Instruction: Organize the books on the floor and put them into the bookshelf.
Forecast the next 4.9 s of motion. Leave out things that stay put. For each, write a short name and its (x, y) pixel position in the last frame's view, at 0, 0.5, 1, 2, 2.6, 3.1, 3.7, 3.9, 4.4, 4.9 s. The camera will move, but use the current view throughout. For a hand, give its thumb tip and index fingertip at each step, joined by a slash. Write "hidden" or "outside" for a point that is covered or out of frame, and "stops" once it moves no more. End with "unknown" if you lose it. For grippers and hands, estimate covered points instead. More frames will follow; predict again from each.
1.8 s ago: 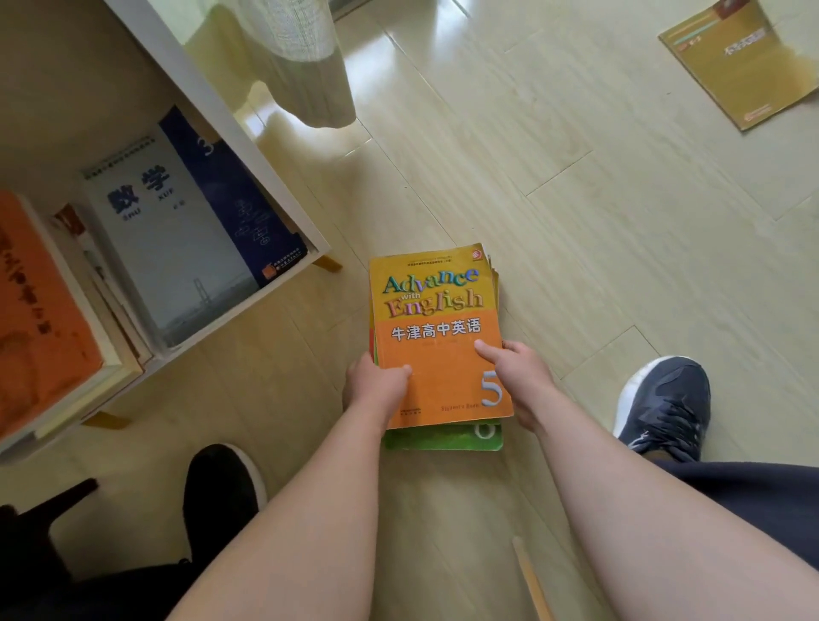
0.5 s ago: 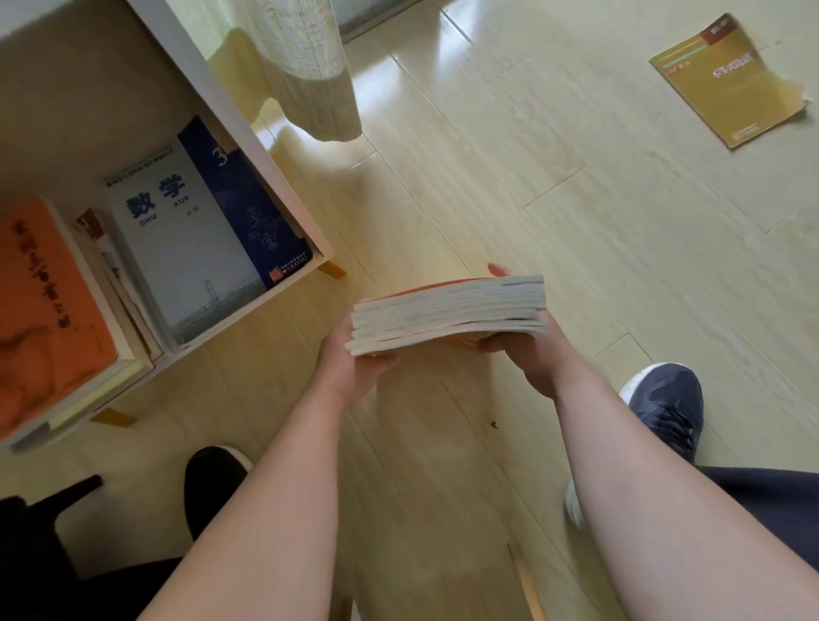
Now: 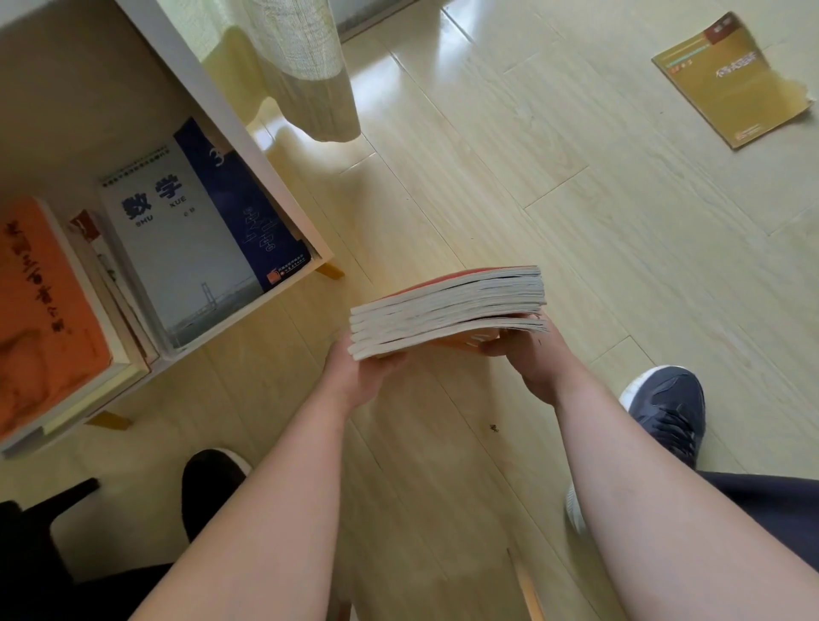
stack of textbooks with orange Advance with English 5 on top: (448, 311) (391, 316) (143, 313) (174, 213) (165, 212) (174, 230) stops
left hand: (404, 350)/(394, 318) (372, 366)/(356, 343) (44, 335)/(94, 329) (205, 304)/(164, 285) (245, 297)/(187, 272) (332, 411)/(321, 402) (252, 431)/(235, 432) (230, 417)/(214, 420) (300, 360)/(282, 355) (444, 221)/(431, 229)
right hand: (490, 355)/(473, 307) (461, 328)/(443, 315) (150, 303)/(172, 264) (235, 248)/(249, 241) (274, 231)/(280, 264) (388, 410)/(405, 432) (299, 361)/(306, 386) (283, 331)/(286, 359) (336, 305)/(333, 335) (553, 224)/(533, 243)

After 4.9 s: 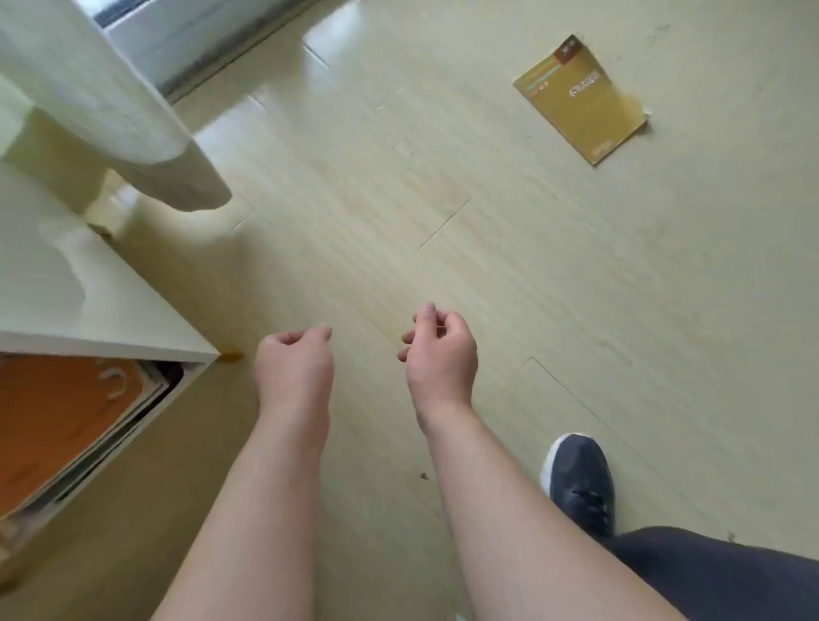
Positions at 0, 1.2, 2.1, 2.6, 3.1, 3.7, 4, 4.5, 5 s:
left hand: (319, 320)/(308, 330) outside outside outside outside outside outside outside outside
right hand: (428, 303)/(413, 323) outside outside outside outside outside outside outside outside

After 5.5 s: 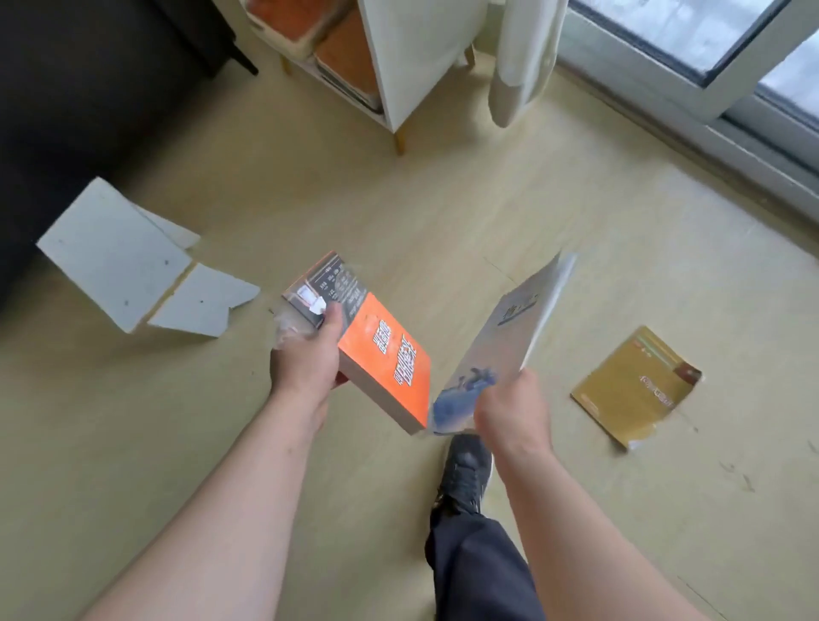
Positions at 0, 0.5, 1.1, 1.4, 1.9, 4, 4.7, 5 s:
stack of textbooks with orange Advance with English 5 on top: (352, 58) (352, 58) (352, 58) (352, 58) (352, 58) (352, 58) (350, 35) (349, 26)
blue and white physics textbook: (502, 346) (351, 190) (285, 66) (290, 40) (305, 37) (295, 40) (312, 24) (317, 28)
thick orange and black book: (288, 13) (217, 60) outside outside outside stops
left hand: (338, 303)/(338, 314) (254, 139)/(244, 133) outside outside (263, 14)/(269, 30) (316, 67)/(322, 83) unknown
right hand: (494, 395)/(493, 388) (363, 215)/(363, 213) (293, 99)/(292, 83) (291, 79)/(291, 52) (292, 70)/(303, 50) (295, 74)/(301, 66) (299, 82)/(313, 57) (301, 84)/(318, 60)

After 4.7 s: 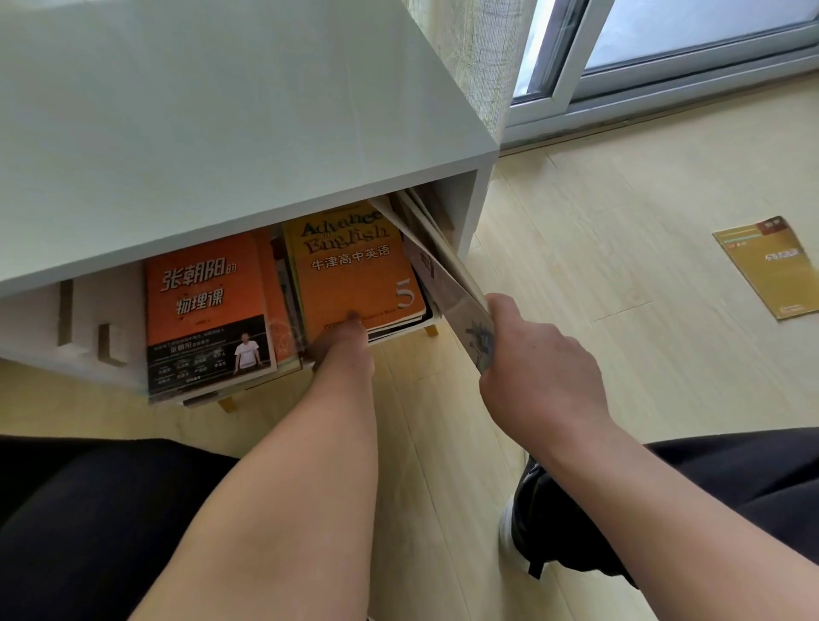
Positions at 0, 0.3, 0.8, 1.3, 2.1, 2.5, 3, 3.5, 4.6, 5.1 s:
stack of textbooks with orange Advance with English 5 on top: (334, 266) (343, 261) (355, 255) (352, 252) (274, 260) (266, 264) (338, 265) (351, 285) (342, 279) (344, 289)
blue and white physics textbook: (442, 279) (448, 277) (453, 281) (452, 286) (396, 302) (370, 311) (400, 327) hidden hidden hidden
right hand: (512, 347)/(490, 306) (510, 348)/(493, 303) (516, 345)/(499, 307) (512, 342)/(494, 310) (419, 340)/(425, 297) (404, 312)/(422, 312) (421, 334)/(415, 326) (430, 304)/(412, 319) (417, 300)/(406, 312) outside

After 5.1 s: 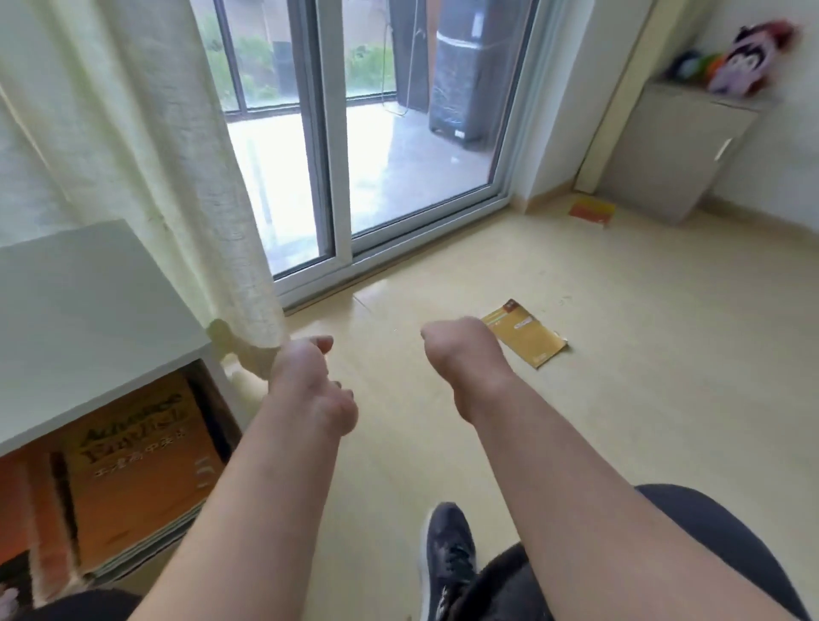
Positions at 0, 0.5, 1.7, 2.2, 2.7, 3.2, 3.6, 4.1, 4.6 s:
red and yellow Advance with English 6 textbook: (592, 210) (592, 210) (592, 210) (592, 210) (592, 210) (593, 209) (671, 186) (748, 217) (794, 260)
left hand: (338, 350)/(338, 357) (466, 319)/(466, 321) (670, 162)/(672, 159) (637, 153)/(631, 158) (582, 204)/(575, 206) (587, 209)/(575, 209) (655, 171)/(660, 172) (748, 196)/(753, 204) (801, 235)/(804, 238)
right hand: (440, 336)/(448, 337) (531, 307)/(532, 316) (709, 165)/(706, 175) (672, 154)/(676, 150) (625, 191)/(622, 197) (627, 202)/(628, 207) (670, 190)/(670, 197) (722, 221)/(717, 226) (766, 245)/(760, 240)

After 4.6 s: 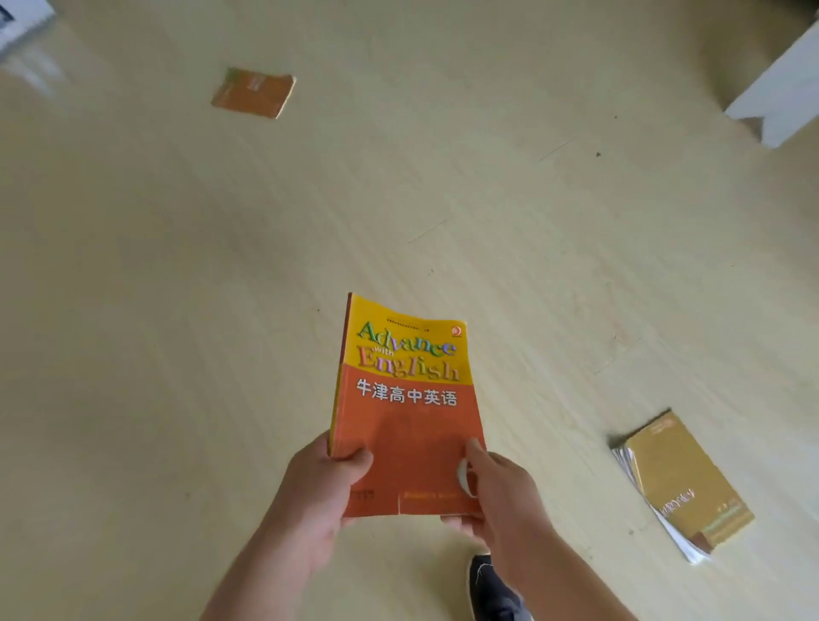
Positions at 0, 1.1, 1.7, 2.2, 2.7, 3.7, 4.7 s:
red and yellow Advance with English 6 textbook: (407, 407) (602, 353) (748, 278) outside outside outside outside
thin mustard-yellow booklet: (683, 485) (689, 477) (810, 400) outside outside outside outside
left hand: (372, 453)/(378, 439) (587, 361)/(590, 362) (764, 271)/(755, 269) outside outside outside outside
right hand: (464, 440)/(452, 464) (636, 454)/(642, 468) outside outside outside outside outside

